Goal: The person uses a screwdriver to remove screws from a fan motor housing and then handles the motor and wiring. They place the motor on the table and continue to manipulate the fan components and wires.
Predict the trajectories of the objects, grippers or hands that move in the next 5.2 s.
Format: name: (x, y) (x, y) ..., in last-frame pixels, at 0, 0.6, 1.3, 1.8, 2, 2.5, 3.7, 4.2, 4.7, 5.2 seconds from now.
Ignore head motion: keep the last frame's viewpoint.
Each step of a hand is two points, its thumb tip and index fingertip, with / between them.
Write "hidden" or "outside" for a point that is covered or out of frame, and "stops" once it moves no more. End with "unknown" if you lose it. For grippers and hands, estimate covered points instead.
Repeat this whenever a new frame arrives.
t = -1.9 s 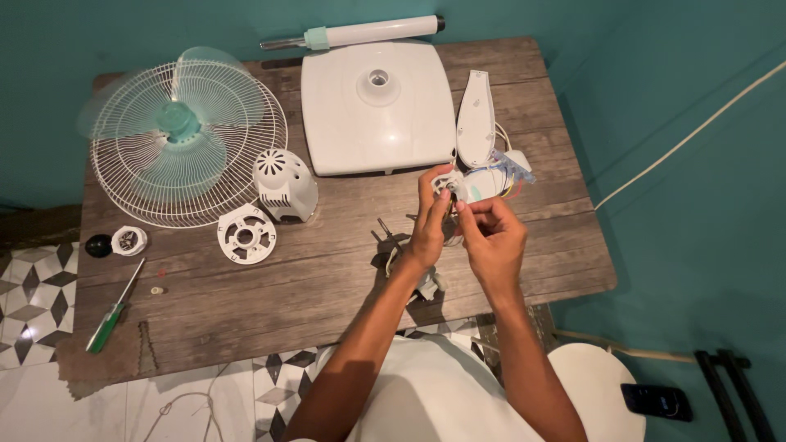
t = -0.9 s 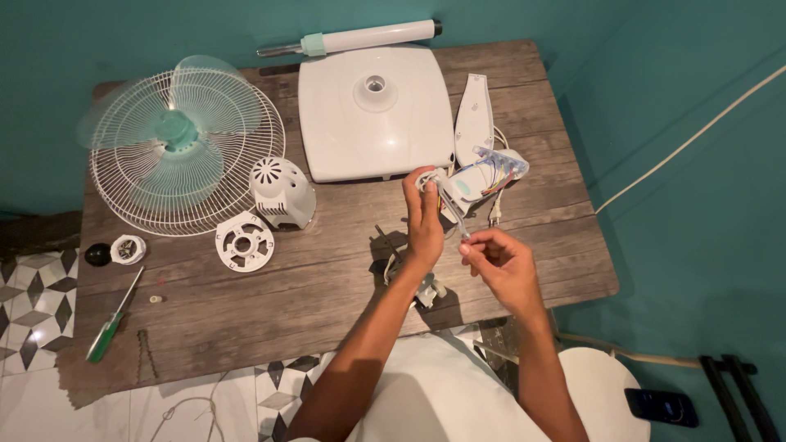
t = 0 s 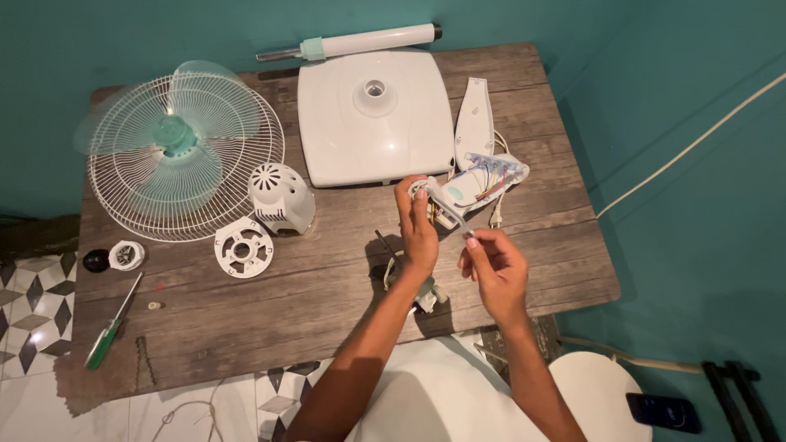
white fan neck and switch housing: (476, 185) (476, 188) (476, 194) (460, 190) (431, 205) (381, 240) (351, 231) (349, 228) (322, 229) (320, 222)
gray metal link arm: (452, 215) (454, 216) (442, 232) (412, 228) (375, 249) (298, 293) (274, 280) hidden hidden hidden
left hand: (419, 194)/(423, 182) (417, 197)/(422, 186) (424, 194)/(432, 183) (402, 206)/(407, 193) (354, 225)/(361, 210) (288, 267)/(298, 255) (257, 262)/(273, 259) (254, 263)/(263, 269) (162, 306)/(169, 313) (169, 300)/(176, 306)
right hand: (470, 243)/(466, 240) (472, 241)/(469, 239) (492, 223)/(483, 230) (403, 224)/(417, 218) (359, 239)/(369, 233) (277, 289)/(288, 262) (287, 281)/(263, 250) (283, 295)/(270, 253) (226, 277)/(226, 256) (152, 250)/(150, 243)

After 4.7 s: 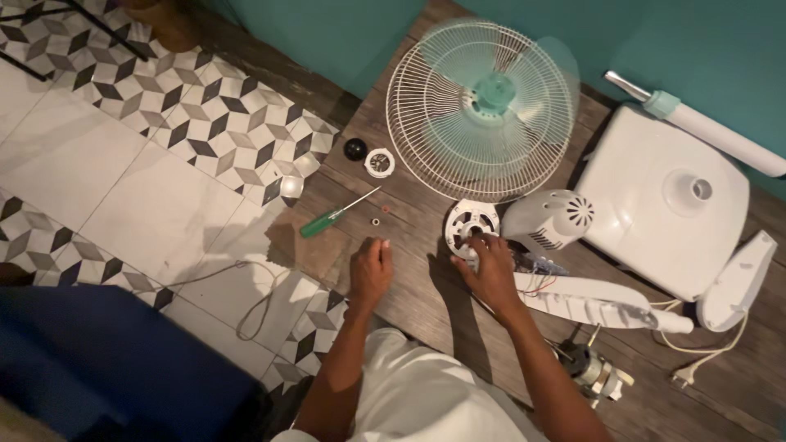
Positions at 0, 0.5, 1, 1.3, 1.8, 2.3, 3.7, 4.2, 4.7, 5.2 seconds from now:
white fan neck and switch housing: (580, 301) (584, 295) (584, 295) (584, 295) (584, 295) (584, 295) (584, 295) (590, 303) (582, 299) (592, 317)
left hand: (388, 242)/(384, 248) (392, 238)/(389, 244) (396, 238)/(392, 240) (393, 238)/(390, 237) (393, 241)/(388, 246) (409, 257)/(412, 256) (466, 297)/(461, 294) (446, 298)/(437, 295) (438, 281)/(433, 281) (473, 283)/(468, 278)
right hand: (454, 262)/(465, 242) (393, 174)/(395, 167) (384, 166)/(385, 161) (389, 167)/(388, 162) (392, 181)/(396, 176) (438, 266)/(435, 261) (471, 297)/(473, 288) (485, 294)/(493, 276) (476, 300)/(482, 259) (506, 306)/(529, 267)

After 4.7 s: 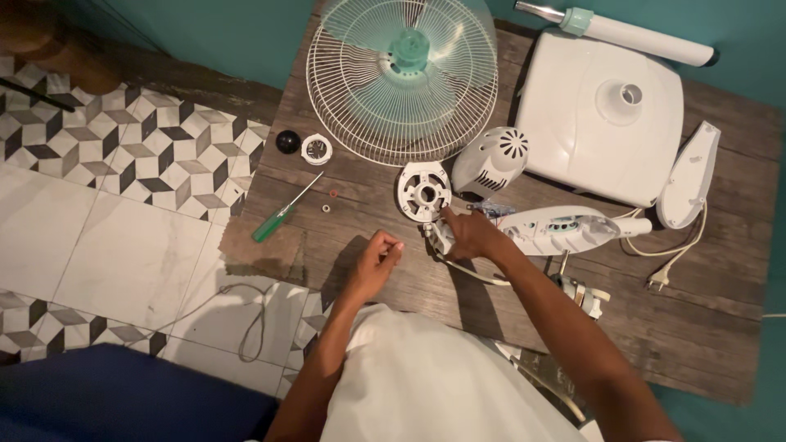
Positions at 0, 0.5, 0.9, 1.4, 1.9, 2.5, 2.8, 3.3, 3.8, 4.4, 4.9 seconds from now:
white fan neck and switch housing: (547, 231) (551, 243) (570, 260) stops
left hand: (401, 247)/(397, 248) (429, 238)/(425, 235) (481, 237)/(478, 231) (495, 238)/(492, 232) (492, 234)/(490, 230) (496, 233)/(494, 228) (498, 236)/(495, 230) (494, 236)/(491, 229) stops
right hand: (448, 257)/(445, 217) (469, 253)/(480, 209) (494, 250)/(520, 222) (507, 249)/(525, 218) (501, 245)/(523, 217) (501, 249)/(521, 217) (499, 248)/(520, 218) (497, 251)/(517, 219) (495, 249)/(517, 219) (498, 250)/(518, 219) (501, 253)/(518, 217)

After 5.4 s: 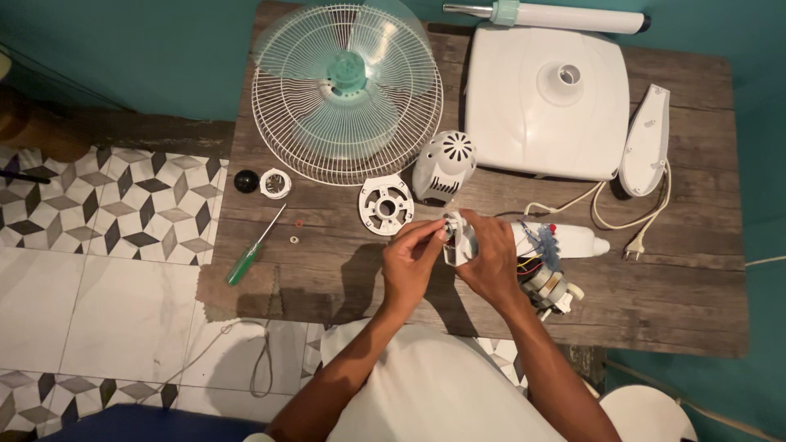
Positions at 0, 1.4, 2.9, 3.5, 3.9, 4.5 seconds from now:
green-handled screwdriver: (253, 250) (253, 250) (368, 254) stops
left hand: (442, 236)/(442, 223) (443, 231)/(442, 222) (364, 269)/(371, 244) stops

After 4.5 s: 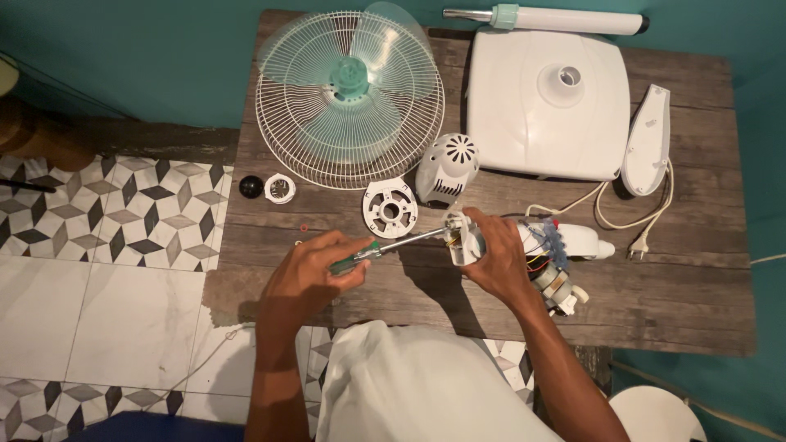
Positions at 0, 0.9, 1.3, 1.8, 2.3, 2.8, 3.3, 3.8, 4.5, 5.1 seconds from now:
green-handled screwdriver: (376, 252) (374, 249) (377, 234) (384, 232) (388, 231) (392, 237) (393, 231) (397, 227) (394, 222) (407, 220)
left hand: (367, 268)/(373, 239) (368, 267)/(374, 239) (366, 248)/(360, 227) (383, 244)/(375, 198) (377, 250)/(358, 215) (371, 241)/(355, 237) (389, 237)/(374, 217) (397, 237)/(381, 203) (387, 217)/(357, 240) (396, 237)/(386, 208)

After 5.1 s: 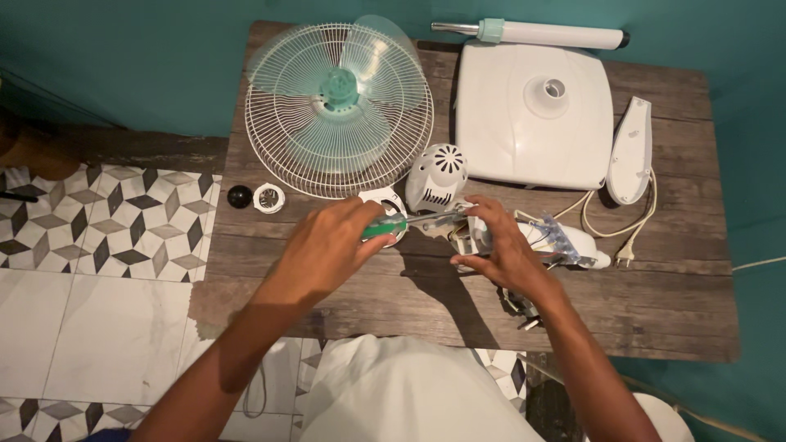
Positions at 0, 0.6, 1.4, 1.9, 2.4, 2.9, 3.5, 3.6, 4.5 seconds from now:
white fan neck and switch housing: (538, 241) (535, 240) (535, 244) (533, 244) (533, 247) (549, 259) (573, 252) (573, 251) (561, 256)
green-handled screwdriver: (400, 223) (399, 222) (395, 220) (392, 217) (397, 208) (430, 214) (426, 244) (427, 245) (420, 237)
left hand: (391, 242)/(381, 213) (391, 242)/(380, 211) (378, 241)/(386, 209) (383, 234)/(375, 207) (385, 225)/(379, 190) (430, 226)/(427, 174) (404, 244)/(395, 243) (412, 251)/(404, 244) (406, 251)/(405, 223)
right hand: (451, 264)/(465, 210) (453, 262)/(460, 206) (450, 263)/(452, 205) (449, 261)/(450, 203) (448, 265)/(473, 194) (456, 264)/(479, 199) (481, 232)/(530, 215) (485, 232)/(531, 211) (467, 242)/(500, 204)

